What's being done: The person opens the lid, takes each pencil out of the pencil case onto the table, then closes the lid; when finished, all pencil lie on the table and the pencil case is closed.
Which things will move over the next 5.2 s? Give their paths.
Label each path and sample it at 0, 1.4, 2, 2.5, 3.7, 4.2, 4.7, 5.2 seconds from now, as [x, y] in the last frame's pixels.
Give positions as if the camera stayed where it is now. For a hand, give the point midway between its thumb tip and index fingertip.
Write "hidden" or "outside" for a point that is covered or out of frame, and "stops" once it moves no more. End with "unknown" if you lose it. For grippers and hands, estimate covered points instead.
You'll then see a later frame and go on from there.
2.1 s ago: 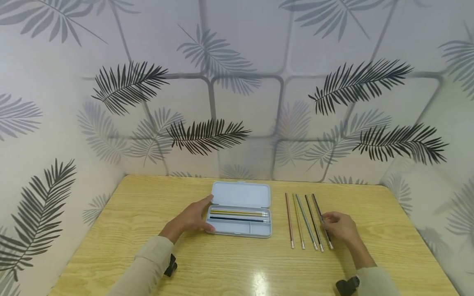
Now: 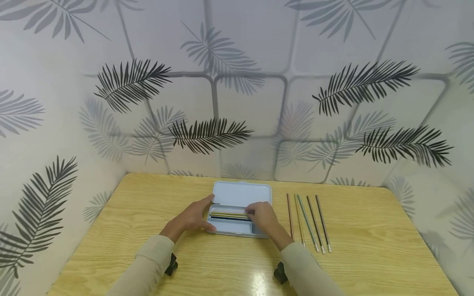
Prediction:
yellow pencil: [238, 214] [241, 207] [268, 202] [311, 214] [335, 226] stops
right hand: [247, 209] [249, 204] [272, 202] [304, 203] [318, 211] [270, 203] [248, 208] [244, 211]

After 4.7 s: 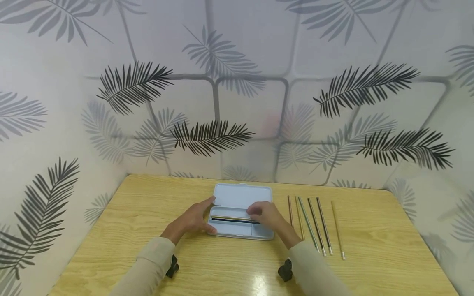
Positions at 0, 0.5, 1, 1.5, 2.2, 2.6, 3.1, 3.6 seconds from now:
yellow pencil: [240, 218] [240, 218] [240, 217] [250, 204] [309, 211] [333, 218] [343, 229] hidden
right hand: [249, 210] [245, 213] [244, 213] [253, 202] [303, 199] [329, 213] [337, 221] [304, 202]

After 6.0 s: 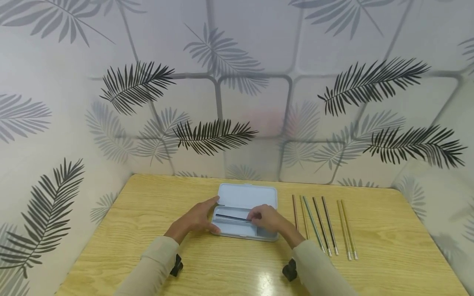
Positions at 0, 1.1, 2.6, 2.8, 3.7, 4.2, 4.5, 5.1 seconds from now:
dark blue pencil: [243, 219] [323, 202] [355, 230] stops
black pencil: hidden hidden hidden hidden hidden hidden [242, 222] [248, 209]
right hand: [251, 214] [318, 198] [310, 202] [291, 197] [249, 214] [248, 217] [248, 217] [252, 207]

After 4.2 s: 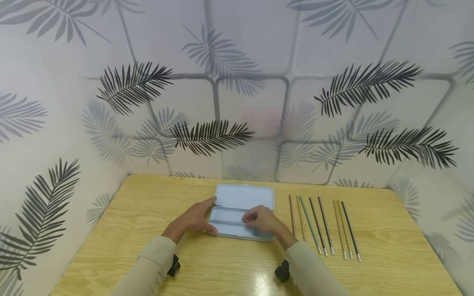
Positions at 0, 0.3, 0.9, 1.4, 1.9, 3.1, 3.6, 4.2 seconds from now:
black pencil: hidden [240, 222] [245, 209] [280, 203] [331, 212] [358, 234] stops
right hand: [245, 217] [245, 217] [249, 208] [279, 200] [323, 202] [335, 205] [279, 183] [270, 180]

